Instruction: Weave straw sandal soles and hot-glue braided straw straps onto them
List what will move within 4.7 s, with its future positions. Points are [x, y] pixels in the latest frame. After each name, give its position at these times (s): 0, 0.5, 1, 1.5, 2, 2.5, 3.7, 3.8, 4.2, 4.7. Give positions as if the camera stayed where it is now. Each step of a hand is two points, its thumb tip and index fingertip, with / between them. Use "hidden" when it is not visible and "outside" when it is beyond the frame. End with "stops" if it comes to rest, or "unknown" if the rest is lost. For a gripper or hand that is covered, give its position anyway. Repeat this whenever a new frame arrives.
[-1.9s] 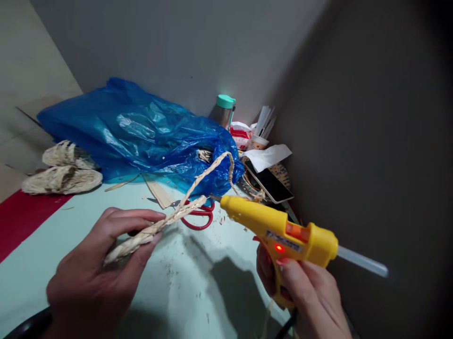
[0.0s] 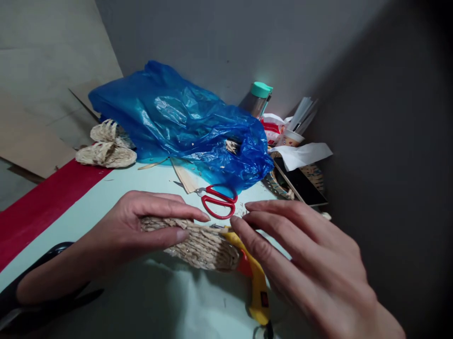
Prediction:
woven straw sole with trailing braid: [193, 243] [196, 244] [198, 240] [197, 233] [194, 229] [192, 225] [211, 237] [213, 229] [237, 224] [235, 240]
left hand: [194, 229]/[207, 221] [195, 230]/[208, 226] [196, 223]/[204, 223] [201, 218]/[199, 218] [196, 217]/[192, 210] [193, 211]/[193, 208] [230, 231]/[232, 222] [242, 224]/[236, 218] [245, 107]/[234, 119] [243, 119]/[221, 157]
right hand: [256, 242]/[232, 226] [262, 261]/[238, 238] [255, 253]/[239, 233] [251, 243]/[237, 230] [248, 243]/[237, 229] [245, 247]/[234, 225] [256, 245]/[250, 220] [255, 238]/[254, 214] [290, 236]/[300, 206] [327, 282]/[306, 243]

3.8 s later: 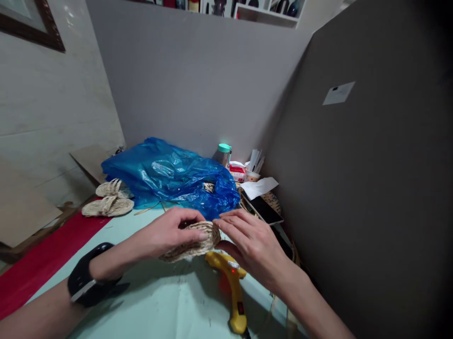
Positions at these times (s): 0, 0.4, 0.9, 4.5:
woven straw sole with trailing braid: [190, 240] [200, 230] [200, 239] [196, 249]
left hand: [207, 234]/[207, 234] [194, 178]/[195, 179] [197, 180]/[190, 196] unknown
right hand: [214, 240]/[213, 227] [229, 233]/[228, 215] [246, 252]/[233, 233] [237, 259]/[218, 245]

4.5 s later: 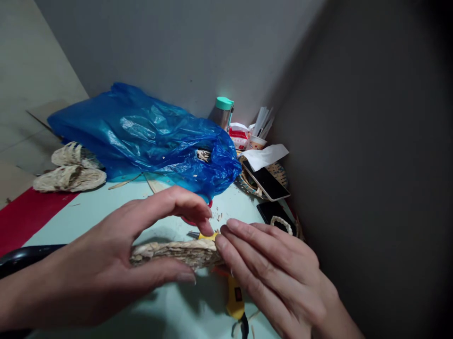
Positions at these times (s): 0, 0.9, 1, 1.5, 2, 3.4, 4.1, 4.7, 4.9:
woven straw sole with trailing braid: [178, 253] [186, 253] [187, 252] [185, 245] [203, 240] [238, 248] [223, 248] [217, 231] [219, 245]
right hand: [245, 273]/[214, 244] [227, 269]/[215, 241] [230, 265]/[215, 236] [222, 241]/[213, 220] [227, 234]/[221, 201] [267, 207]/[263, 187] [255, 214]/[249, 197] [245, 215]/[238, 200] [244, 216]/[237, 202]

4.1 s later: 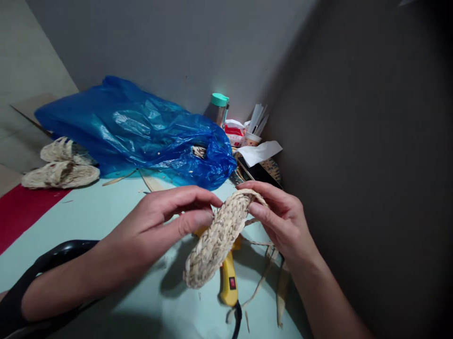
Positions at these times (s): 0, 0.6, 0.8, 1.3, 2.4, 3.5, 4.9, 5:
woven straw sole with trailing braid: [218, 237] [213, 222] [214, 234] [211, 237] [202, 225] [194, 218] [226, 235] [224, 236]
left hand: [213, 209]/[224, 207] [205, 207]/[195, 219] [197, 186]/[187, 196] [204, 187]/[213, 185] [208, 207]/[211, 191] [205, 200]/[216, 187] [216, 167]/[214, 178] [217, 173]/[216, 180]
right hand: [248, 204]/[242, 189] [239, 206]/[232, 192] [238, 207]/[232, 194] [236, 217]/[230, 199] [247, 215]/[233, 198] [228, 217]/[226, 188] [250, 197]/[232, 183] [248, 198]/[230, 184]

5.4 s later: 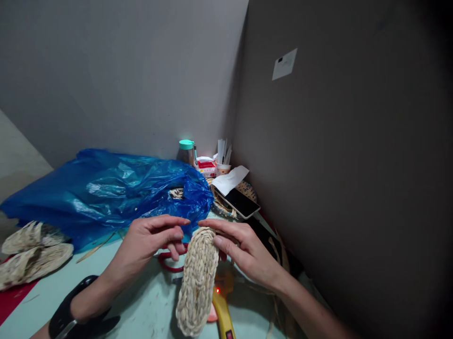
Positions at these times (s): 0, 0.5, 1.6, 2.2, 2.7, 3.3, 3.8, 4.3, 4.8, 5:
woven straw sole with trailing braid: [198, 280] [196, 285] [142, 336] outside [120, 280] [117, 278] [97, 303] [103, 311] [106, 303] [107, 307]
left hand: [187, 228]/[190, 225] [176, 220]/[166, 242] [124, 269]/[122, 291] [107, 235]/[69, 289] [117, 272]/[111, 274] [101, 296]/[113, 297] [113, 292]/[117, 271] [129, 283]/[135, 270] [130, 270]/[132, 259] [133, 263]/[137, 249]
right hand: [213, 238]/[198, 228] [213, 241]/[196, 230] [169, 274]/[152, 258] [146, 281]/[127, 256] [166, 273]/[113, 251] [119, 333]/[122, 273] [149, 285]/[126, 305] [152, 281]/[129, 287] [152, 281]/[132, 279] [154, 273]/[138, 269]

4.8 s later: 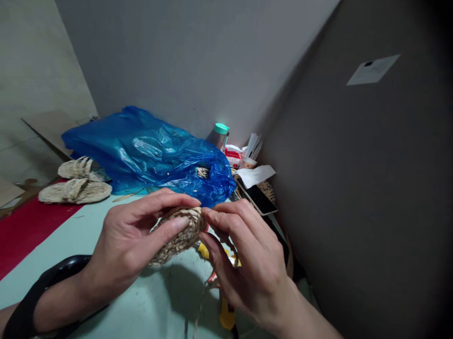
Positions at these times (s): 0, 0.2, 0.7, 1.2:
woven straw sole with trailing braid: [176, 236] [175, 239] [167, 232] [166, 255]
left hand: [187, 219]/[195, 211] [193, 214]/[198, 204] [191, 205]/[192, 199] [199, 225]/[200, 218]
right hand: [211, 233]/[200, 226] [211, 228]/[202, 220] [223, 221]/[211, 210] [236, 193]/[229, 196]

